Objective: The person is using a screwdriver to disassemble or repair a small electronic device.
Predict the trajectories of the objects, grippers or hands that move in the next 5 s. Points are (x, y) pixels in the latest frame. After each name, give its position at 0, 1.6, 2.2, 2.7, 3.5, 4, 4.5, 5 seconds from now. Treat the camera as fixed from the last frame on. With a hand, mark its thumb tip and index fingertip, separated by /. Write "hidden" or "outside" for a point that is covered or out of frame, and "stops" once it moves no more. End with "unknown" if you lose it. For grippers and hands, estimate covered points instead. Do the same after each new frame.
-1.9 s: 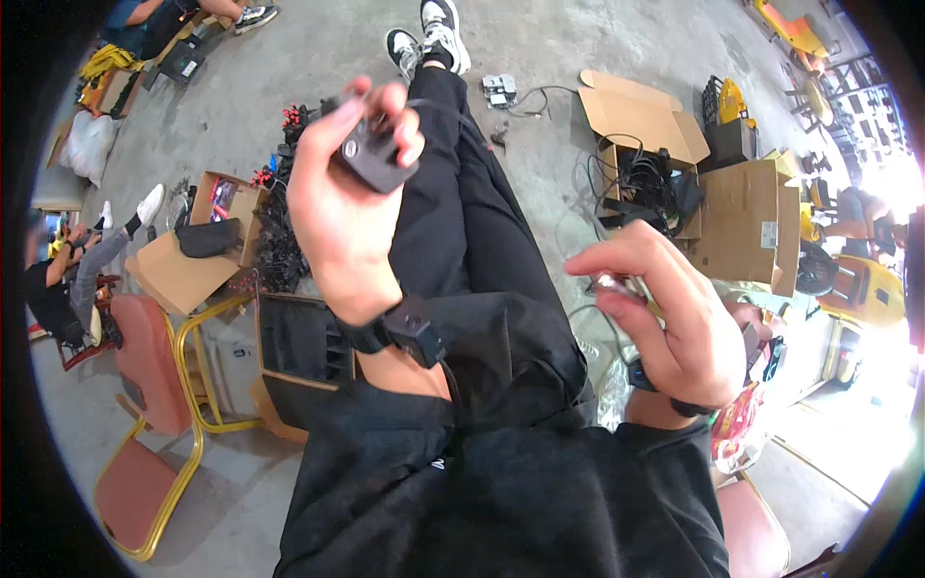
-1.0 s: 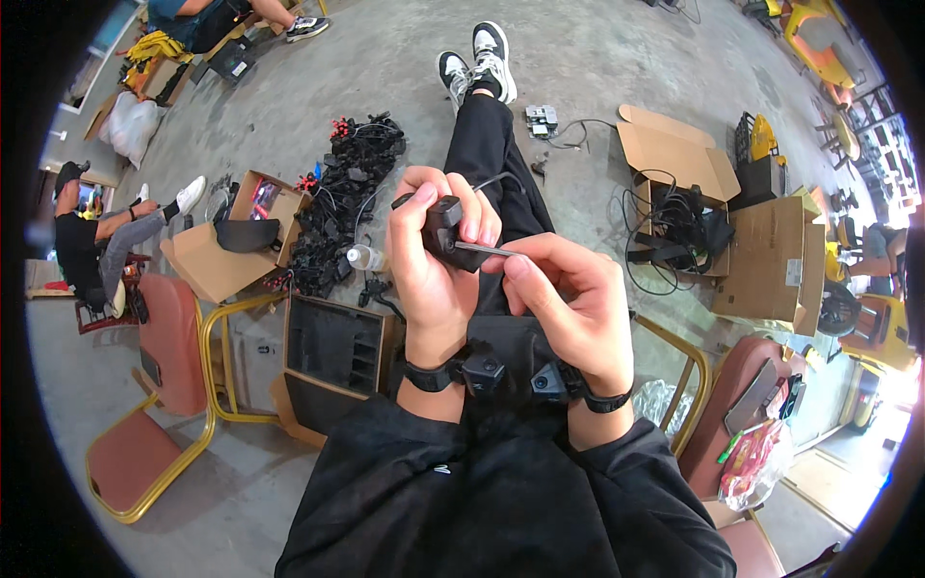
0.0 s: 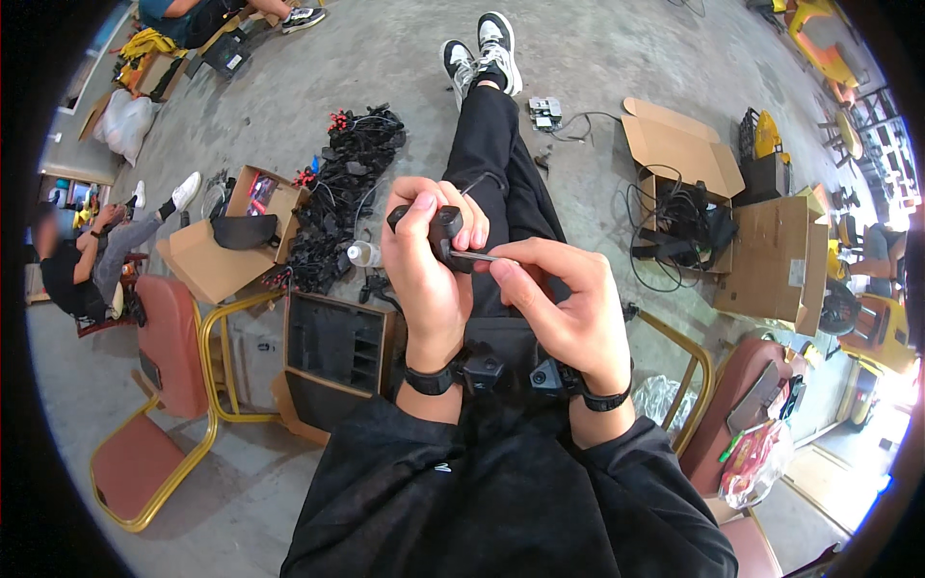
right hand: (494, 269)/(491, 259) (492, 269)/(483, 262) (496, 256)/(481, 264) (496, 263)/(493, 244) (496, 274)/(485, 270) (498, 274)/(481, 280) (489, 283)/(488, 263) (481, 276)/(477, 270)

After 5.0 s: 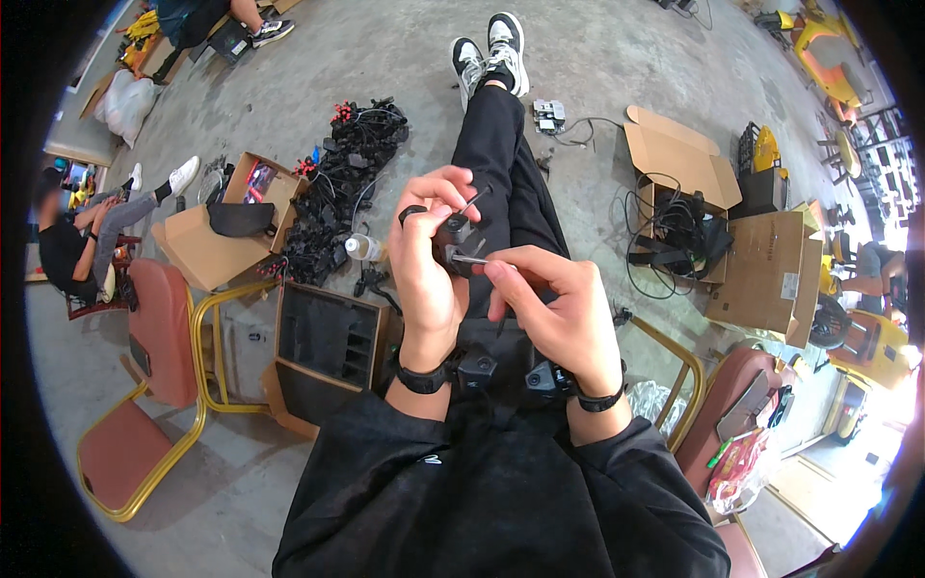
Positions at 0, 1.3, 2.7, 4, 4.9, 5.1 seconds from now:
black plastic device with cable: (454, 240) (447, 243) (424, 262) (431, 246) (438, 215) (456, 214)
thin metal hex key: (478, 262) (477, 263) (456, 292) (462, 277) (469, 261) (467, 266)
left hand: (433, 206)/(451, 199) (428, 209)/(445, 204) (389, 245)/(410, 236) (400, 221)/(419, 211) (395, 191)/(448, 181) (414, 184)/(457, 189)
right hand: (490, 274)/(485, 267) (490, 278)/(481, 265) (463, 308)/(461, 288) (467, 292)/(469, 273) (472, 278)/(468, 254) (470, 278)/(466, 254)

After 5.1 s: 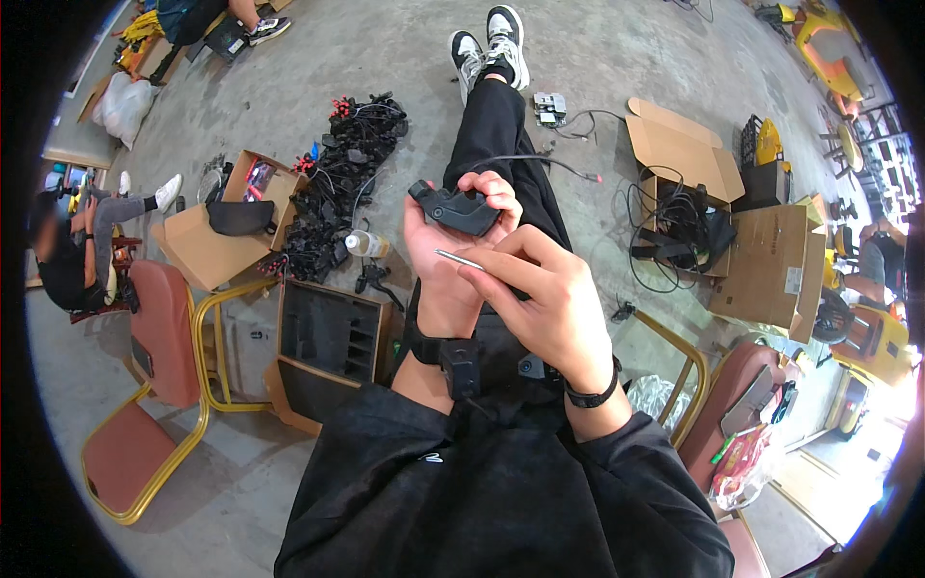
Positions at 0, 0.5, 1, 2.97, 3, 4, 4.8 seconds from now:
black plastic device with cable: (457, 210) (435, 218) (444, 225) (448, 224) (448, 224) (453, 238) (490, 268)
thin metal hex key: (468, 263) (476, 255) (477, 251) (473, 249) (473, 249) (486, 259) (520, 294)
left hand: (413, 179)/(457, 184) (389, 186)/(455, 208) (413, 203)/(470, 218) (422, 193)/(465, 221) (424, 193)/(466, 221) (436, 211)/(473, 231) (463, 215)/(523, 253)
right hand: (471, 275)/(466, 251) (484, 270)/(482, 251) (490, 265)/(485, 254) (491, 263)/(487, 254) (491, 262)/(486, 255) (499, 268)/(485, 275) (538, 321)/(527, 291)

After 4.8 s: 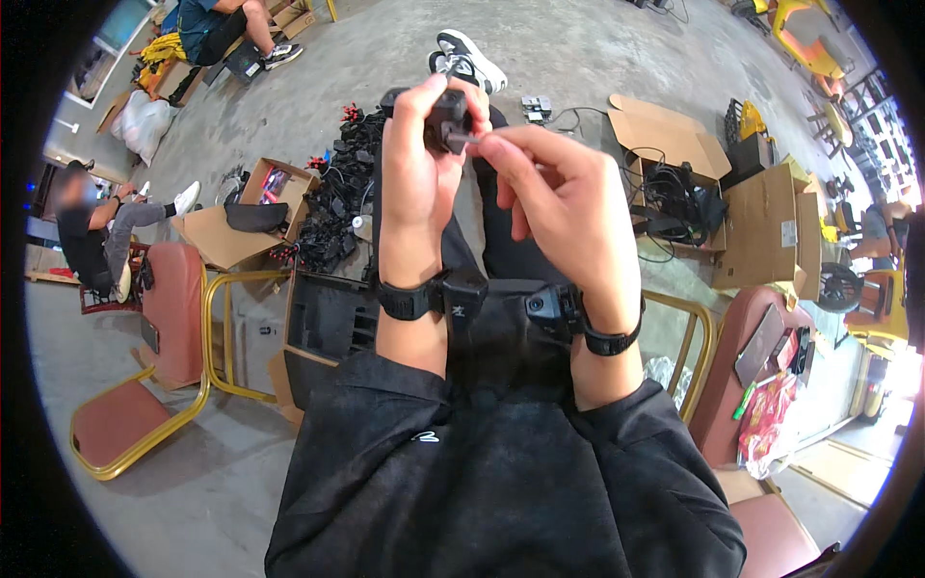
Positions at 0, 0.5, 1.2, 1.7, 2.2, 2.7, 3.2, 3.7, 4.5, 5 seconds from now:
black plastic device with cable: (447, 121) (441, 127) (457, 159) (448, 165) (453, 174) (454, 180) (466, 175) (468, 156) (487, 159) (484, 165)
thin metal hex key: (471, 140) (469, 149) (486, 186) (483, 188) (491, 217) (490, 220) (496, 209) (497, 194) (516, 185) (517, 184)
left hand: (424, 79)/(471, 112) (404, 85)/(455, 121) (430, 125)/(475, 165) (412, 132)/(472, 172) (420, 148)/(477, 181) (425, 148)/(475, 189) (432, 152)/(480, 140) (416, 151)/(491, 127) (469, 152)/(505, 144) (460, 152)/(502, 149)
right hand: (486, 154)/(480, 147) (484, 168)/(481, 151) (491, 202)/(493, 177) (484, 194)/(488, 180) (490, 240)/(489, 196) (490, 240)/(488, 200) (495, 221)/(496, 202) (496, 206)/(499, 181) (517, 193)/(518, 177) (513, 195)/(513, 163)

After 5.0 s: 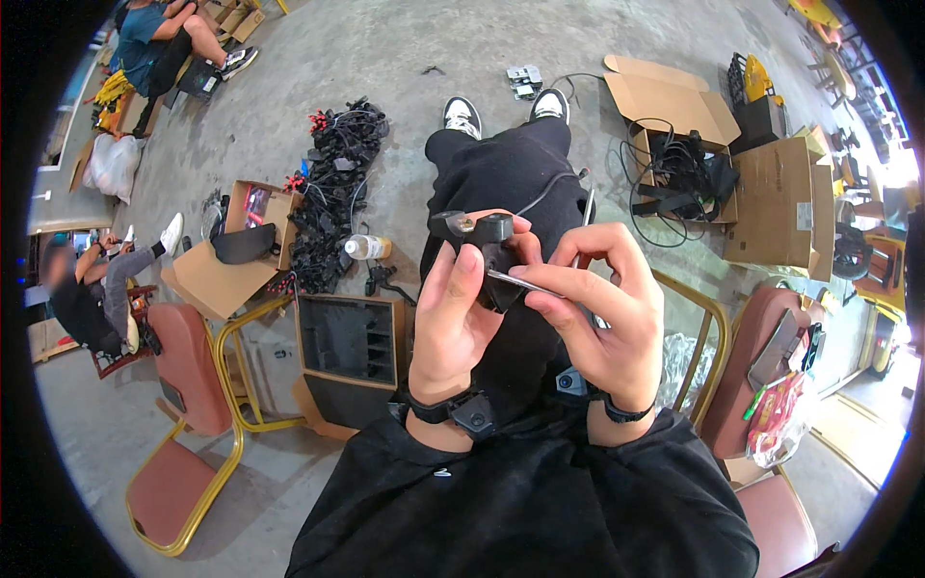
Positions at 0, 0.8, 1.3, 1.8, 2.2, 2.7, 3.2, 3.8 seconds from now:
thin metal hex key: (532, 288) (528, 283) (529, 285) (527, 287) (518, 300) stops
left hand: (456, 252)/(505, 218) (469, 266)/(505, 216) (467, 259)/(511, 221) (459, 262)/(515, 231) (421, 237)/(501, 240) (433, 267)/(505, 245) (431, 265)/(504, 240) (436, 260)/(508, 240)
right hand: (527, 296)/(525, 266) (530, 297)/(530, 268) (529, 302)/(530, 273) (529, 300)/(530, 283) (525, 318)/(512, 287) (528, 312)/(525, 290) stops

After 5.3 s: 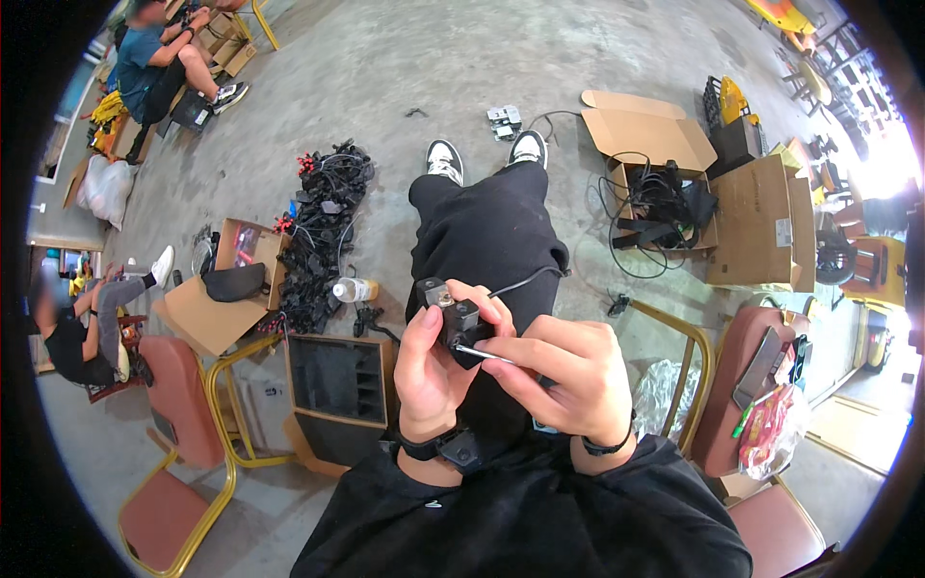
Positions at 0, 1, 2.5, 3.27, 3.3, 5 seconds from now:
black plastic device with cable: (458, 325) (467, 319) (472, 314) stops
thin metal hex key: (490, 357) (497, 349) (502, 349) (507, 339) stops
left hand: (427, 310)/(484, 318) (427, 317)/(483, 298) (434, 303)/(494, 290) (457, 327)/(500, 291) (456, 326)/(500, 290) (452, 314)/(498, 293)
right hand: (489, 366)/(493, 349) (508, 357)/(504, 344) (506, 354)/(500, 337) (513, 348)/(513, 335) stops

